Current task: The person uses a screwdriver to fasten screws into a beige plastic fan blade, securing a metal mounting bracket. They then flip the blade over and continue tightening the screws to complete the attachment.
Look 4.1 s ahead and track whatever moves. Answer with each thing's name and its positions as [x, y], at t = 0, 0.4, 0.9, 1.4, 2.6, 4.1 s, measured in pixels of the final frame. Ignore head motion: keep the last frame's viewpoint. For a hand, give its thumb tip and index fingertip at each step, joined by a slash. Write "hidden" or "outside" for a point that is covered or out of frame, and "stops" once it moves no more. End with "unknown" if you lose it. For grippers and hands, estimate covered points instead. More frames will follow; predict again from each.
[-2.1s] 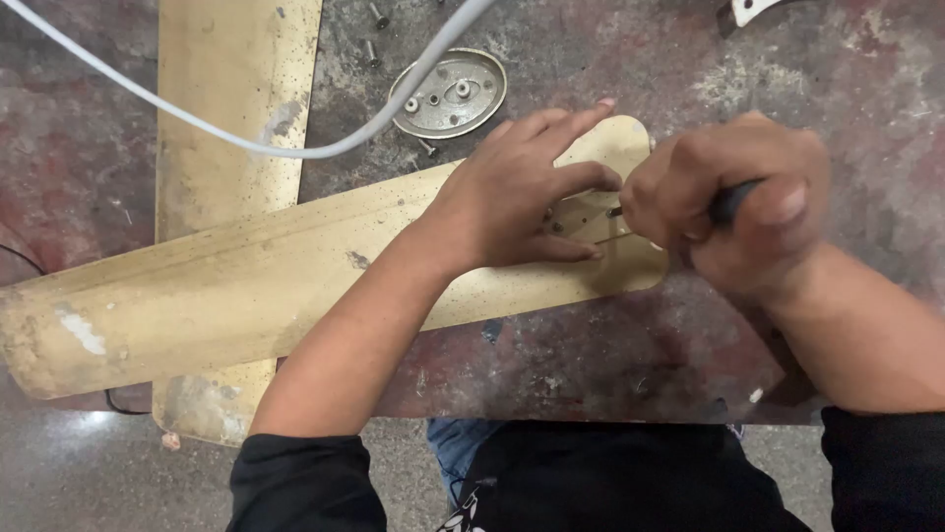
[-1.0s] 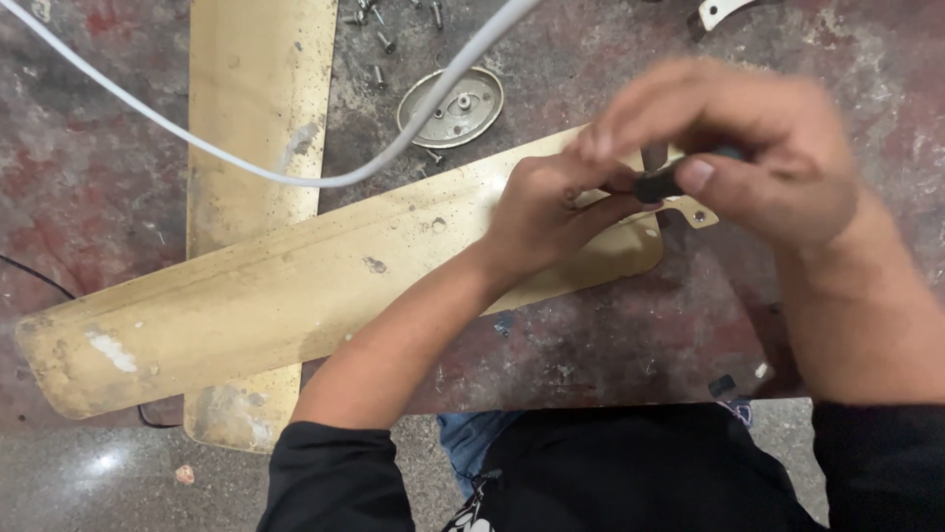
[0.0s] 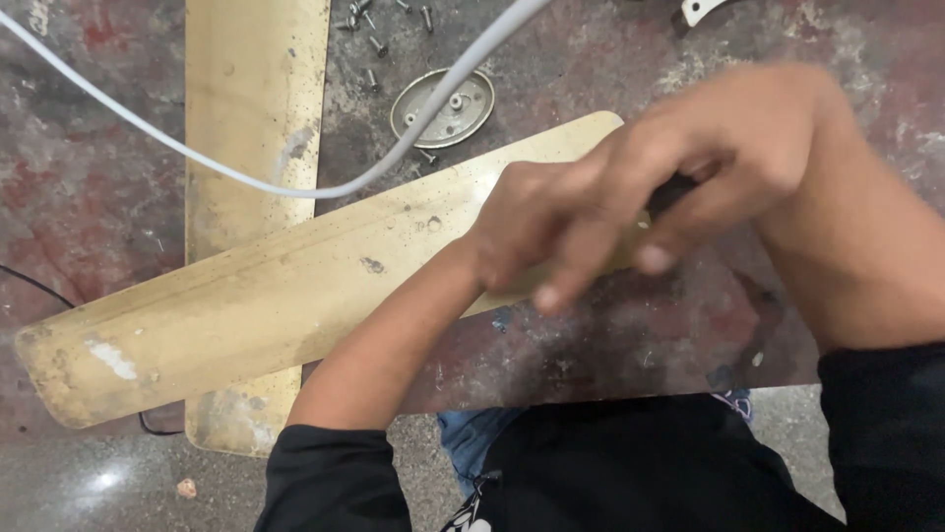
dark-handled screwdriver: [667, 195] [661, 188] [653, 181] [680, 186] hidden hidden
left hand: [608, 229]/[609, 213] [604, 234]/[614, 205] [621, 212]/[642, 166] [599, 237]/[606, 212] [607, 224]/[612, 212] [593, 212]/[592, 155]
right hand: [643, 259]/[561, 313] [692, 248]/[693, 304] [605, 236]/[542, 248] [681, 244]/[669, 286] [654, 196]/[603, 237] [623, 206]/[604, 203]

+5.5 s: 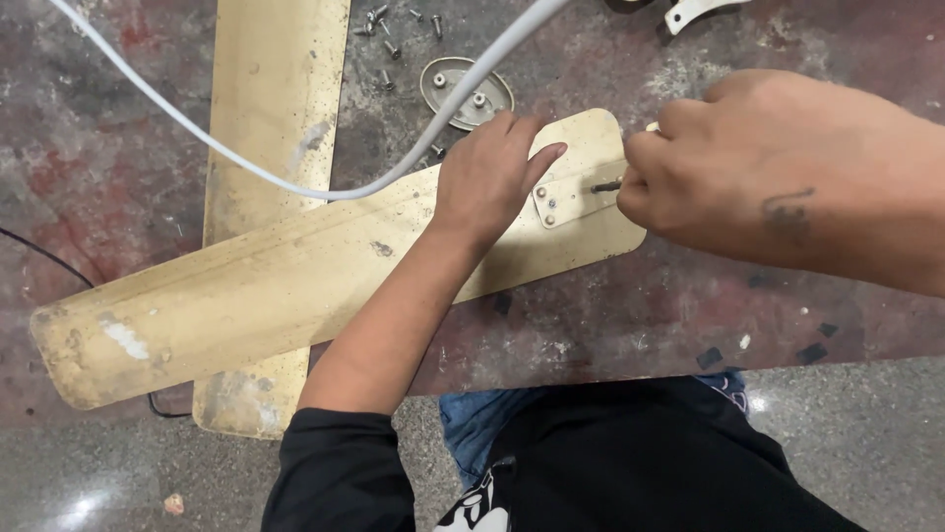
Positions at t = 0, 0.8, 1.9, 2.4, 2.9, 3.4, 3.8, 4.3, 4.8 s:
dark-handled screwdriver: [623, 183] [653, 193] [705, 93] [727, 113] [630, 84] [589, 99] [581, 101] [575, 101] [571, 103]
beige fan blade with bracket: [362, 263] [365, 261] [384, 247] [366, 252] [350, 246] [343, 245] stops
oval cover plate: [467, 95] [467, 95] [467, 95] [487, 78] [501, 54] [516, 25] stops
left hand: [562, 153]/[542, 123] [558, 156]/[537, 128] [600, 197]/[598, 176] [549, 135]/[519, 128] [525, 92]/[488, 96] [518, 88]/[496, 87] stops
right hand: [714, 203]/[686, 179] [682, 205]/[720, 201] [725, 136]/[729, 110] [776, 124]/[779, 113] outside/[648, 112] [631, 43]/[641, 119] [604, 48]/[626, 125] [599, 59]/[629, 127] [585, 63]/[623, 127]

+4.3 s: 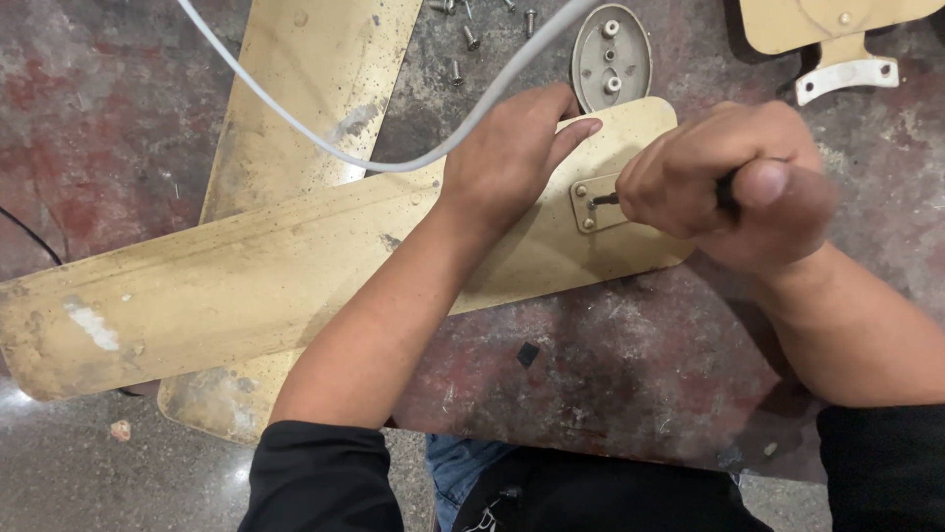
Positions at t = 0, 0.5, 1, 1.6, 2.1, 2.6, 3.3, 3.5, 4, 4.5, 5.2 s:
dark-handled screwdriver: [701, 192] [696, 193] [663, 218] [671, 188] [649, 186] [636, 190] [634, 186] [633, 185] [631, 182] [619, 194] [625, 172]
left hand: [599, 124]/[572, 115] [598, 126]/[571, 120] [601, 127]/[624, 121] [619, 198]/[609, 159] [618, 207]/[624, 173] [618, 208]/[626, 188] [601, 213]/[614, 196] [599, 213]/[613, 195] [598, 198]/[613, 178] [602, 205]/[609, 183] [598, 190]/[618, 172]
right hand: [780, 177]/[744, 225] [758, 174]/[736, 223] [723, 212]/[700, 240] [728, 169]/[668, 224] [714, 203]/[609, 139] [658, 173]/[647, 116] [654, 248]/[612, 225] [645, 239]/[607, 215] [635, 201]/[653, 125] [652, 203]/[622, 179] [653, 198]/[607, 136]

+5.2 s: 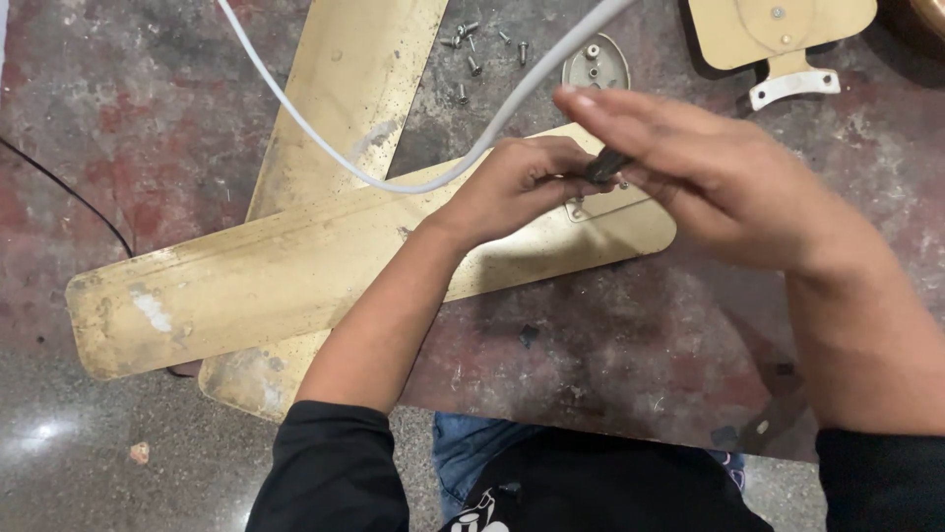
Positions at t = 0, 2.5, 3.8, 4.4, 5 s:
dark-handled screwdriver: [604, 166] [620, 183] [604, 134] [607, 162] hidden
left hand: [587, 192]/[604, 176] outside [609, 155]/[617, 156] [601, 175]/[623, 159] [551, 153]/[586, 115]
right hand: [621, 174]/[575, 115] [629, 147]/[631, 101] [711, 244]/[790, 142] [614, 134]/[578, 120] [578, 168]/[513, 132]

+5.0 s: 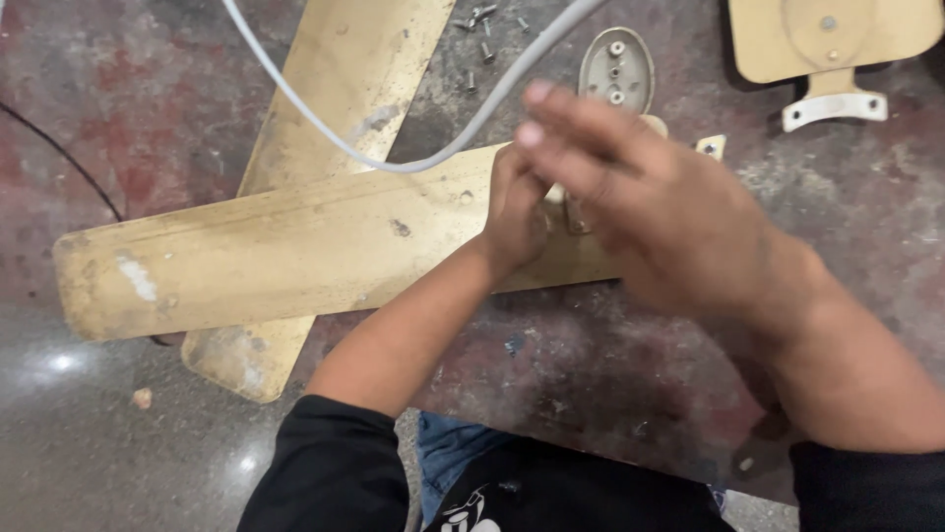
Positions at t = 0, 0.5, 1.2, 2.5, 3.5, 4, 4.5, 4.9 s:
dark-handled screwdriver: hidden hidden [630, 202] hidden [632, 229] [624, 239] [633, 237] [580, 204]
beige fan blade with bracket: [376, 236] [376, 236] [376, 236] [376, 236] [376, 236] [340, 260] [343, 259] [350, 257]
left hand: [553, 167]/[592, 132] [552, 173]/[606, 151] [509, 273]/[511, 221] [509, 477]/[484, 387] [523, 223]/[517, 179] [518, 160]/[507, 152] [527, 158]/[518, 151] [532, 157]/[523, 141]
right hand: [579, 186]/[515, 146] [584, 247]/[574, 217] [615, 219]/[649, 172] [588, 270]/[601, 256] [666, 227]/[653, 180] [649, 252]/[635, 222] [622, 255]/[632, 211] [596, 221]/[565, 174]

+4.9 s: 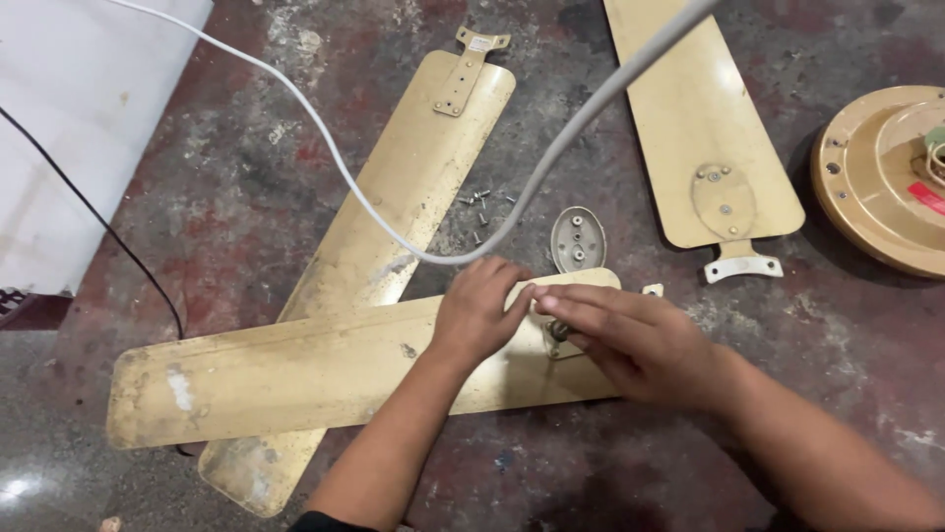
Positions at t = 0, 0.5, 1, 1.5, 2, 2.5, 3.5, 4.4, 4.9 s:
dark-handled screwdriver: [560, 330] [561, 320] [562, 308] [557, 320] [571, 314] [583, 307] [563, 303] [568, 281] [564, 300]
left hand: [532, 289]/[526, 277] [549, 346]/[551, 320] [560, 323]/[559, 308] [559, 331]/[562, 315] [551, 348]/[561, 320] [549, 344]/[554, 328] [547, 340]/[552, 322] [547, 344]/[540, 328] [546, 336]/[551, 314]
right hand: [573, 342]/[547, 309] [560, 340]/[534, 319] [570, 320]/[539, 276] [563, 319]/[557, 295] [585, 387]/[547, 356] [558, 342]/[524, 358] [578, 346]/[524, 374] [532, 289]/[571, 325] [552, 308]/[572, 340]

